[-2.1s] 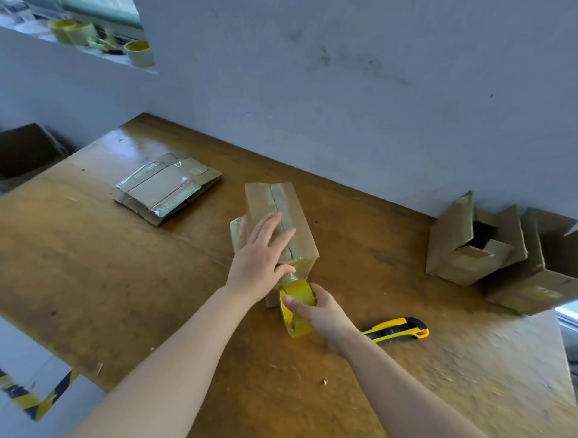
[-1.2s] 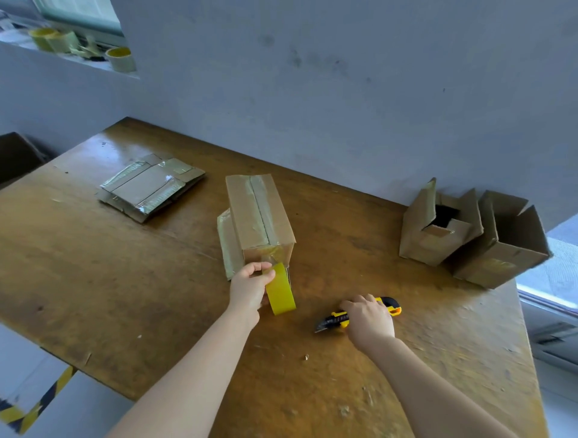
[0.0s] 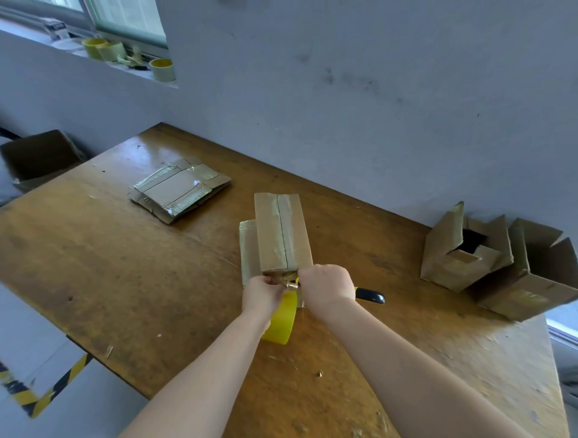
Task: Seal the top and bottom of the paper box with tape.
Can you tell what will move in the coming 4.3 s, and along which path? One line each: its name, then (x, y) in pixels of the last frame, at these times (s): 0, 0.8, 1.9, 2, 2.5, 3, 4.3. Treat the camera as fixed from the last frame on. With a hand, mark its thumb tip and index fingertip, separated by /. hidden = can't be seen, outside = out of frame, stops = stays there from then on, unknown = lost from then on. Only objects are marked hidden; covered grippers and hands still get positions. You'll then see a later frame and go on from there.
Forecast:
larger brown cardboard box: (279, 242) (279, 242) (287, 230) (287, 231) (285, 235) (281, 219) (315, 238)
yellow tape roll: (280, 317) (263, 316) (253, 332) stops
yellow and black utility knife: (339, 292) (346, 333) stops
left hand: (286, 285)/(289, 286) (275, 296)/(272, 288) (288, 263)/(276, 224) (282, 260)/(277, 225) (282, 265)/(274, 231) (256, 230)/(247, 213) (309, 242)/(295, 225)
right hand: (322, 281)/(312, 282) (296, 269)/(331, 237) (292, 265)/(312, 226) (293, 262)/(312, 228) (299, 269)/(312, 231) (305, 231)/(310, 252) (344, 244)/(355, 231)

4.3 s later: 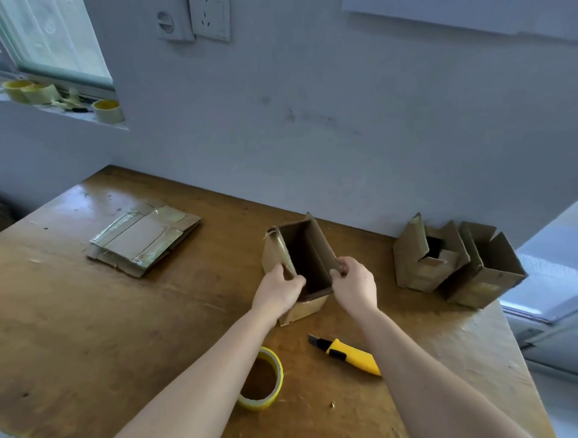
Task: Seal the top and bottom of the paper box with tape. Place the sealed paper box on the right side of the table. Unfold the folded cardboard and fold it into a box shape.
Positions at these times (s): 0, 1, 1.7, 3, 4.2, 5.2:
larger brown cardboard box: (300, 266) (381, 246) stops
smaller foldable cardboard box: (143, 236) (143, 236) (143, 236) (163, 240) (289, 281) (287, 283)
left hand: (301, 274)/(281, 258) (380, 234)/(369, 218) (240, 255)/(235, 231) (109, 228)/(110, 229) (257, 270)/(245, 263) (265, 273)/(268, 241)
right hand: (333, 270)/(340, 256) (417, 245)/(421, 242) (311, 257)/(311, 238) (160, 240)/(173, 233) (328, 280)/(326, 273) (307, 281)/(307, 262)

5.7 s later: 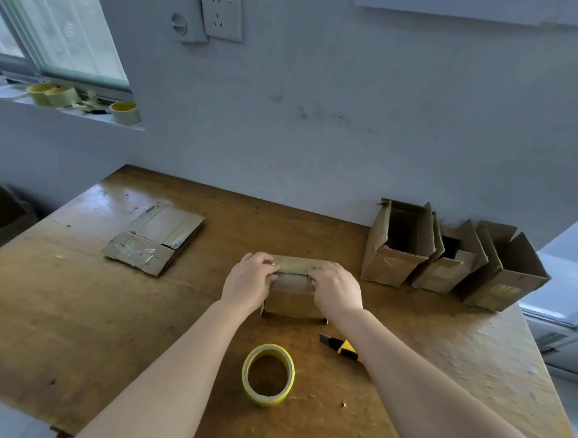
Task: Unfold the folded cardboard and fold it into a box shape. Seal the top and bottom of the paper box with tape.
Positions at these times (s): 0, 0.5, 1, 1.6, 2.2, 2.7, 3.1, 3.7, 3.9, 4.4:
yellow tape roll: (268, 374) (269, 375) (301, 288) (309, 274) (310, 272) (311, 273) (313, 272) (342, 274) (344, 271) (337, 273)
smaller foldable cardboard box: (294, 286) (296, 288) (309, 295) (302, 298) (304, 296) (310, 300) (324, 304) (352, 306) (346, 301) (338, 301)
left hand: (274, 270)/(279, 259) (263, 351)/(261, 350) (285, 270)/(287, 269) (283, 261)/(302, 253) (283, 241)/(293, 251) (279, 246)/(282, 249) (278, 264)/(283, 269) (306, 269)/(311, 274) (309, 260)/(311, 265) (299, 270)/(304, 273)
right hand: (315, 280)/(307, 273) (317, 278)/(309, 268) (320, 275)/(310, 274) (297, 255)/(302, 263) (299, 241)/(305, 248) (294, 244)/(304, 260) (308, 252)/(322, 270) (352, 244)/(352, 261) (359, 241)/(352, 262) (324, 246)/(350, 270)

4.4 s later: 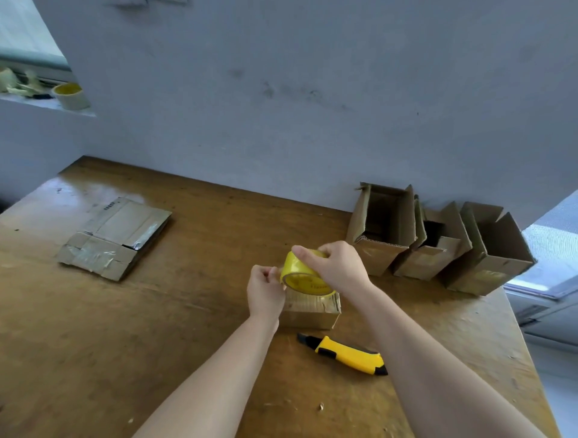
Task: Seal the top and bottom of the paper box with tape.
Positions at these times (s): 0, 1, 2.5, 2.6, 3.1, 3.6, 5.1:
yellow tape roll: (308, 273) (319, 281) (307, 285) (307, 282) (332, 281) (361, 296) (289, 323)
smaller foldable cardboard box: (310, 304) (298, 301) (305, 306) (306, 305) (309, 298) (310, 298) (253, 277)
left hand: (270, 268)/(276, 272) (249, 287)/(254, 288) (268, 276)/(271, 268) (270, 275)/(272, 268) (272, 273)/(269, 268) (272, 274)/(270, 267) (251, 273)/(237, 250)
right hand: (293, 244)/(323, 269) (302, 264)/(317, 270) (286, 269)/(304, 275) (286, 267)/(302, 274) (309, 256)/(325, 275) (328, 267)/(353, 276) (278, 293)/(282, 306)

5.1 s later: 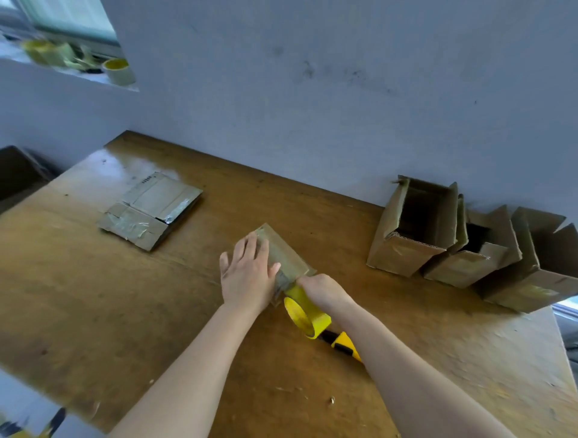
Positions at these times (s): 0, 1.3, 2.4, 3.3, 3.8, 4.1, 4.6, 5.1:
yellow tape roll: (307, 312) (271, 321) (272, 318) (255, 326) (247, 322) (245, 322) (240, 319) (214, 300)
yellow and black utility knife: (348, 345) (348, 345) (363, 355) (309, 301) (311, 305) (309, 329) (263, 322) (263, 322)
smaller foldable cardboard box: (275, 262) (262, 251) (260, 256) (260, 256) (260, 256) (260, 256) (262, 248) (264, 252)
left hand: (274, 258)/(262, 234) (274, 282)/(265, 227) (270, 288)/(271, 287) (261, 287)/(264, 291) (256, 287)/(258, 290) (255, 288)/(256, 283) (253, 283)/(254, 288) (252, 295)/(254, 290)
right hand: (299, 282)/(301, 295) (261, 302)/(272, 299) (348, 342)/(351, 323) (279, 280)/(297, 294) (292, 302)/(307, 305) (287, 323)/(302, 308) (256, 281)/(263, 250) (263, 286)/(266, 250)

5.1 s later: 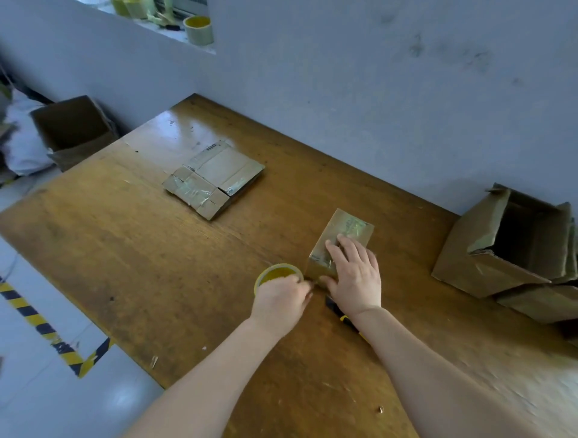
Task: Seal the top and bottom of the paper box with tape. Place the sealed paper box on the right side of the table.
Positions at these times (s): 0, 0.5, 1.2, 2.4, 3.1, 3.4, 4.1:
yellow tape roll: (278, 285) (283, 304) (286, 316) stops
smaller foldable cardboard box: (340, 247) (342, 251) (347, 252) (353, 237) (348, 232) (362, 229) (436, 208)
left hand: (313, 287)/(313, 280) (305, 324)/(310, 299) (325, 278)/(325, 229) (337, 257)/(320, 227) (326, 235)/(327, 237) (339, 230)/(335, 217) (400, 219)/(410, 204)
right hand: (322, 278)/(331, 241) (328, 277)/(330, 240) (337, 278)/(334, 246) (383, 240)/(381, 246) (367, 244)/(369, 231) (374, 238)/(383, 249) (455, 225)/(451, 227)

